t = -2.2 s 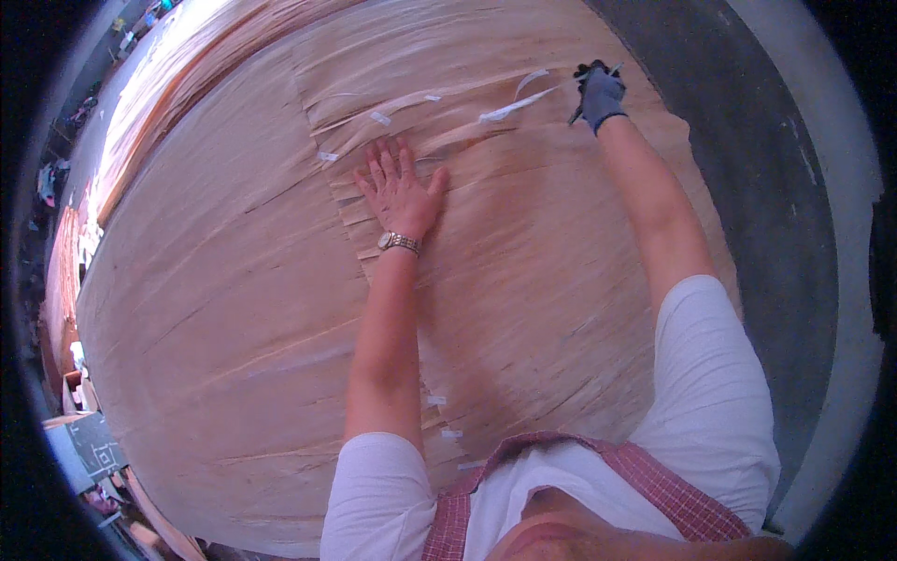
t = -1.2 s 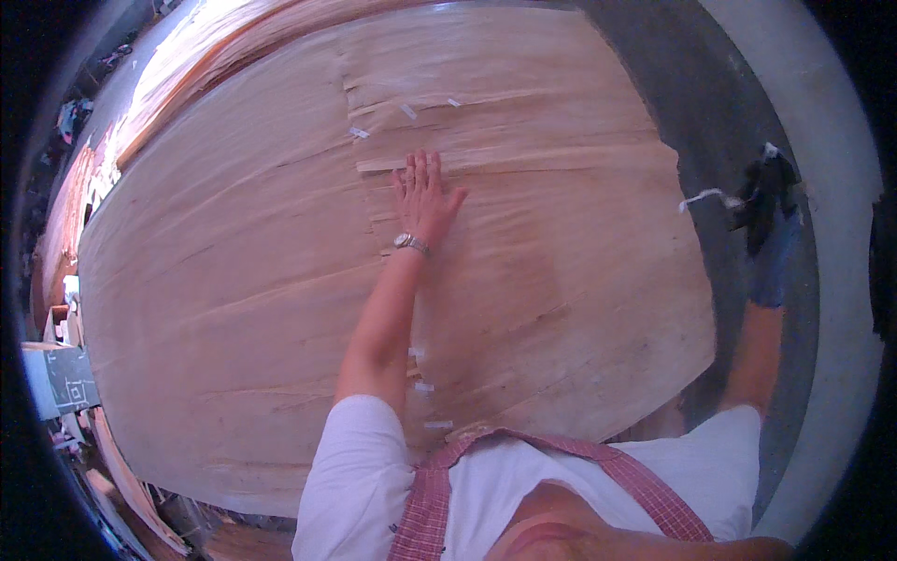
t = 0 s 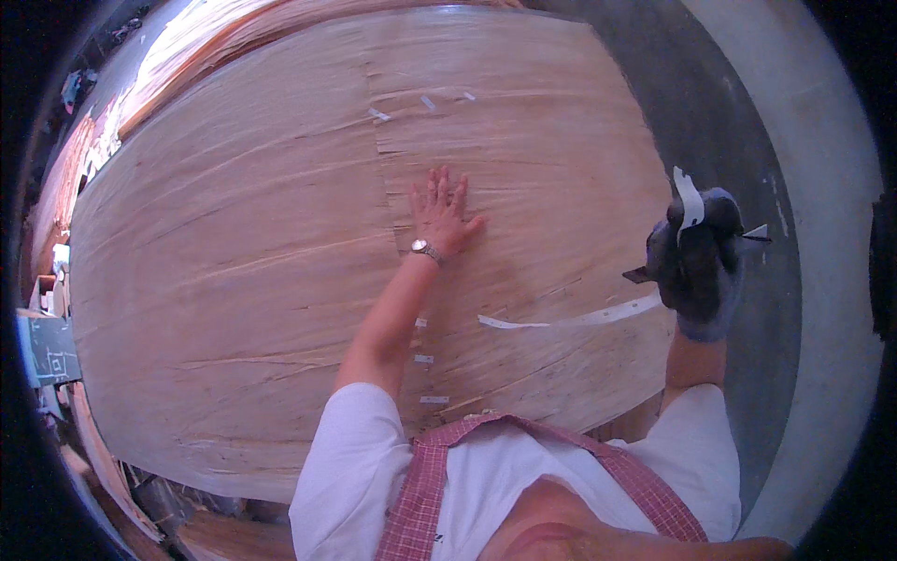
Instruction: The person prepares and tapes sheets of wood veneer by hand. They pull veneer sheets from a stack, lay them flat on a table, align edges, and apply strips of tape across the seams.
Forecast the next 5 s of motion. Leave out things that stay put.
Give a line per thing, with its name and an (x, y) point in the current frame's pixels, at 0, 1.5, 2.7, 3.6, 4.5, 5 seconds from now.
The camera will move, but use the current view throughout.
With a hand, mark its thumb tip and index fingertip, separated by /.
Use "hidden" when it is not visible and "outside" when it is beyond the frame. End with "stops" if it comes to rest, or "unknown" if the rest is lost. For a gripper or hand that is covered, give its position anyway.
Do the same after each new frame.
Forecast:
utility knife: (676, 262) (518, 371) (429, 370) (431, 365) (452, 310) (476, 363)
long white tape strip: (603, 316) (459, 233) (395, 210) (403, 243) (381, 206) (434, 235)
short white tape piece: hidden hidden hidden hidden (420, 317) (441, 361)
left hand: (483, 217)/(465, 174) outside/(360, 2) (383, 112)/(373, 105) (423, 203)/(396, 163) (419, 251)/(398, 213) (385, 376)/(354, 355)
right hand: (700, 213)/(697, 179) (501, 337)/(487, 334) (418, 352)/(414, 358) (419, 338)/(411, 345) (435, 323)/(437, 328) (455, 372)/(452, 370)

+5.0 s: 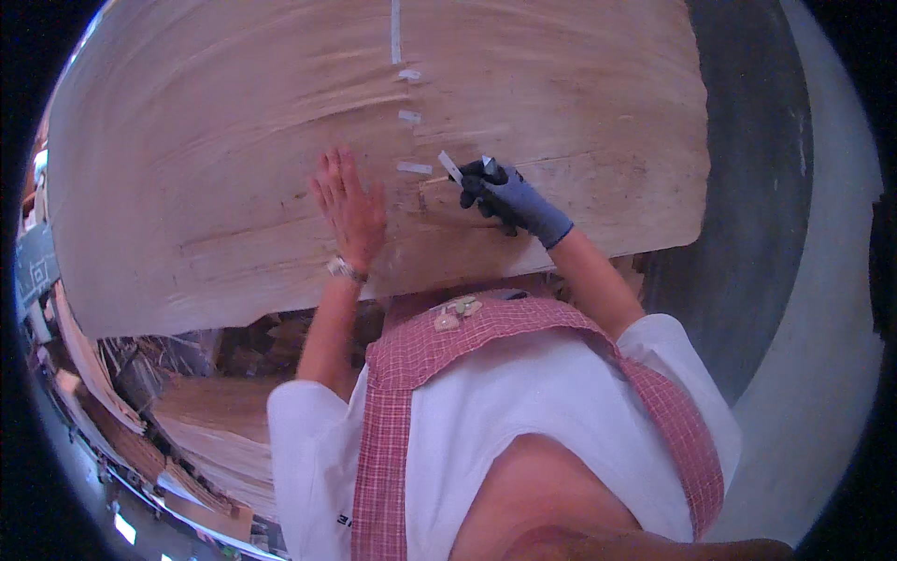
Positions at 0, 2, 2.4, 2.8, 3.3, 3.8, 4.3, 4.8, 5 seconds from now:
utility knife: (492, 174) (512, 250) (545, 296) (690, 365) (758, 287) (661, 207) (624, 226) (595, 243) (593, 239)
short white tape piece: (450, 165) hidden hidden (608, 347) (790, 163) hidden (501, 127) (541, 210) (556, 199)
tapered wood veneer strip: hidden (534, 258) (558, 311) (635, 332) (817, 256) (772, 127) (628, 9) (532, 109) (522, 102)
left hand: (378, 178)/(344, 144) (596, 233)/(604, 191) (601, 233)/(610, 189) (632, 347)/(669, 331) unknown
right hand: (466, 179)/(460, 181) (503, 234)/(505, 228) (538, 305)/(538, 298) (679, 368)/(678, 357) (750, 289)/(751, 264) (637, 211)/(657, 192) (617, 231)/(620, 217) (588, 250)/(585, 240) (590, 246)/(585, 234)

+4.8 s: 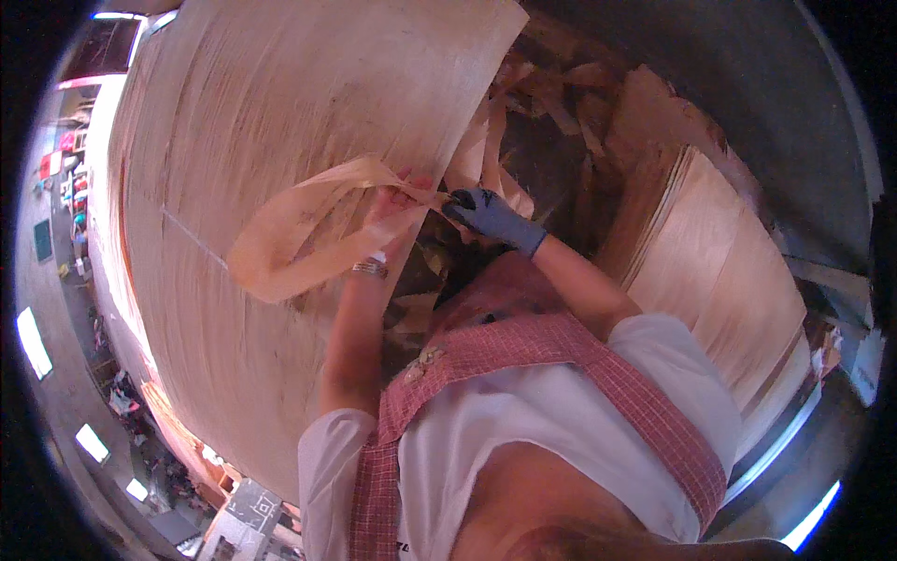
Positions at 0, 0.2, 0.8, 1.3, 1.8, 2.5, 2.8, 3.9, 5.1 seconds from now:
utility knife: (457, 199) (444, 205) (441, 194) (441, 190) (427, 196) (395, 209) (421, 214) (234, 131) (287, 209)
short white tape piece: (376, 254) (394, 219) (383, 185) (370, 195) (359, 198) (345, 196) (343, 216) (273, 377) (341, 344)
tapered wood veneer strip: (287, 245) (285, 246) (283, 238) (284, 243) (295, 237) (285, 234) (293, 241) (355, 243) (302, 279)
left hand: (403, 190)/(414, 172) (397, 182)/(406, 169) (375, 162)/(384, 162) (369, 165)/(375, 171) (344, 166)/(353, 175) (328, 155)/(342, 161) (327, 177)/(342, 182) (273, 345)/(253, 323) (312, 327)/(290, 322)
right hand: (451, 216)/(450, 207) (441, 218)/(438, 207) (436, 188)/(430, 193) (434, 186)/(437, 184) (437, 258)/(442, 250) (390, 238)/(379, 222) (422, 227)/(411, 219) (234, 140)/(232, 128) (302, 219)/(286, 218)

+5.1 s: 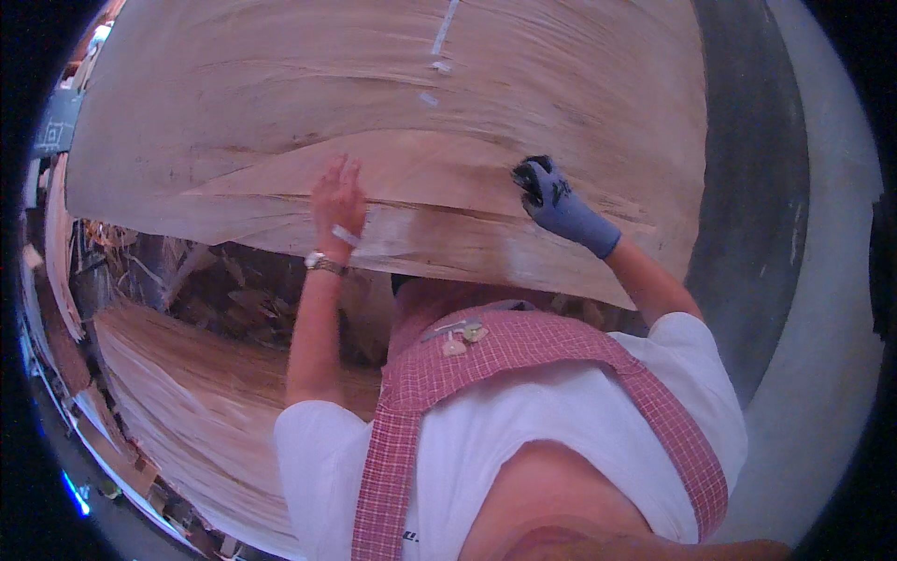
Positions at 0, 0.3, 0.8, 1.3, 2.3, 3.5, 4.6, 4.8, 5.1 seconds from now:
utility knife: (530, 175) (411, 168) (370, 184) (473, 215) (451, 172) (462, 194) (441, 206) (453, 208) (412, 222)
short white tape piece: (346, 236) (363, 227) (368, 225) (363, 223) (407, 227) (402, 228) (389, 218) (383, 221) (393, 225)
tapered wood veneer strip: (418, 168) (383, 172) (391, 171) (403, 183) (404, 173) (415, 205) (419, 188) (415, 189) (348, 184)
left hand: (351, 187)/(351, 157) (365, 183)/(344, 160) (354, 183)/(336, 164) (381, 182)/(328, 164) (411, 192)/(384, 166) (408, 209)/(384, 165) (411, 176)/(386, 160) (407, 175)/(382, 160) (412, 198)/(394, 166)
right hand: (520, 194)/(517, 171) (411, 189)/(409, 169) (385, 199)/(385, 183) (488, 222)/(481, 213) (468, 179)/(461, 167) (450, 209)/(460, 212) (432, 219)/(422, 221) (424, 224)/(417, 212) (410, 235)/(390, 216)

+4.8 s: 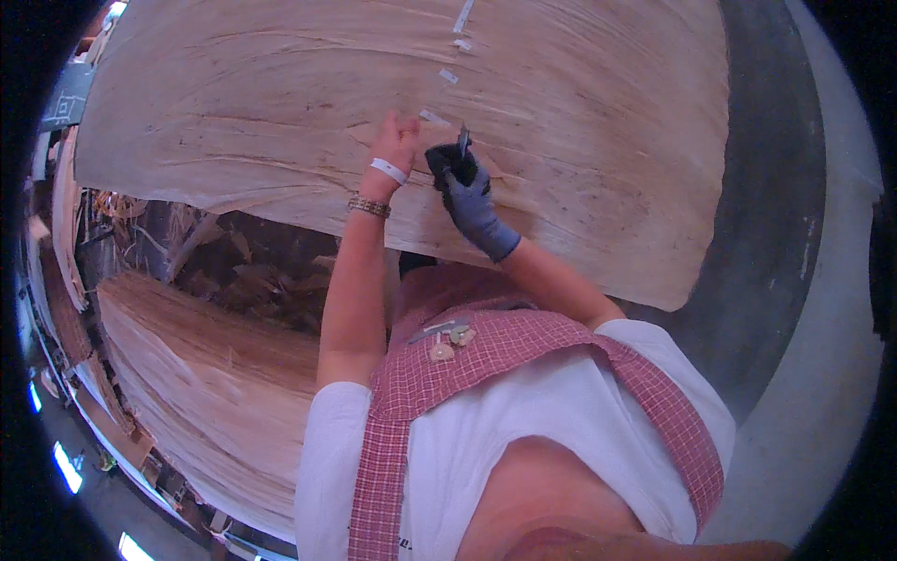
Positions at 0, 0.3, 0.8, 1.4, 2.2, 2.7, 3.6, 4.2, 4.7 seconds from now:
utility knife: (462, 151) (417, 160) (431, 188) (421, 196) (410, 197) (414, 192) (436, 194) (434, 204) (472, 196)
short white tape piece: (390, 170) (399, 173) (407, 170) (411, 170) hidden hidden (419, 179) stops
tapered wood veneer strip: (425, 140) (356, 132) stops
left hand: (417, 122)/(393, 109) (420, 146)/(404, 113) (426, 146)/(412, 116) (426, 147)/(413, 113) (424, 146)/(413, 114) (427, 143)/(414, 111) (421, 148)/(414, 111) (419, 144)/(413, 110) (418, 115)/(401, 100)
right hand: (431, 166)/(424, 155) (414, 174)/(394, 151) (437, 175)/(416, 165) (435, 178)/(416, 174) (430, 179)/(413, 174) (433, 176)/(416, 172) (449, 179)/(428, 166) (448, 192)/(431, 178) (457, 211)/(465, 186)

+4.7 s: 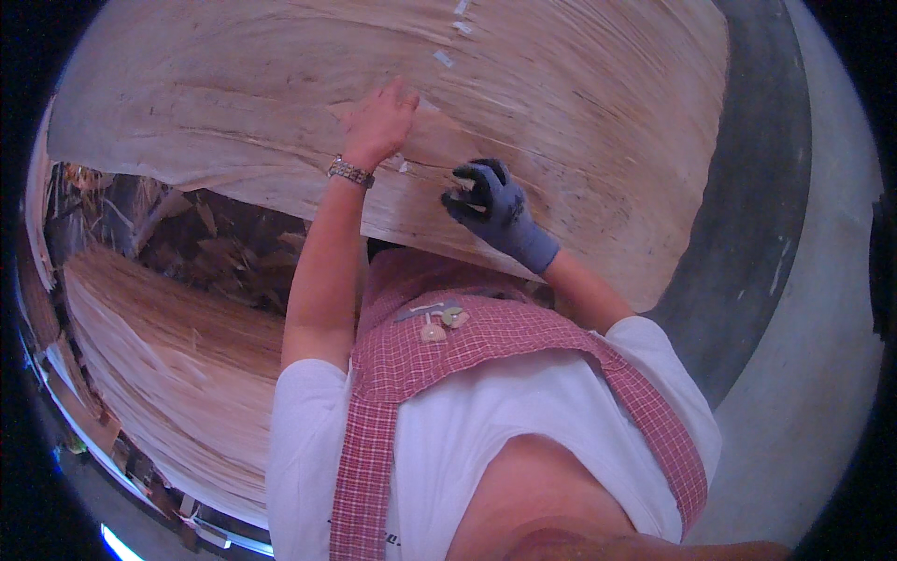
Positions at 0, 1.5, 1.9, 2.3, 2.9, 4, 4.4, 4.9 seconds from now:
utility knife: (468, 189) (420, 97) (462, 108) (399, 132) (405, 133) (489, 135) (562, 83) (283, 69)
short white tape piece: (404, 165) hidden (403, 106) (403, 106) (403, 106) (403, 106) (403, 106) hidden
left hand: (415, 99)/(397, 81) (393, 130)/(409, 100) (418, 200)/(392, 156) (431, 208)/(399, 163) (407, 183)/(399, 150) (476, 206)/(465, 163) (473, 206)/(459, 165) (178, 238)/(165, 219)
right hand: (450, 203)/(462, 178) (423, 109)/(434, 107) (456, 128)/(454, 130) (405, 152)/(406, 136) (413, 139)/(414, 109) (485, 152)/(501, 138) (524, 97)/(543, 104) (260, 72)/(275, 82)

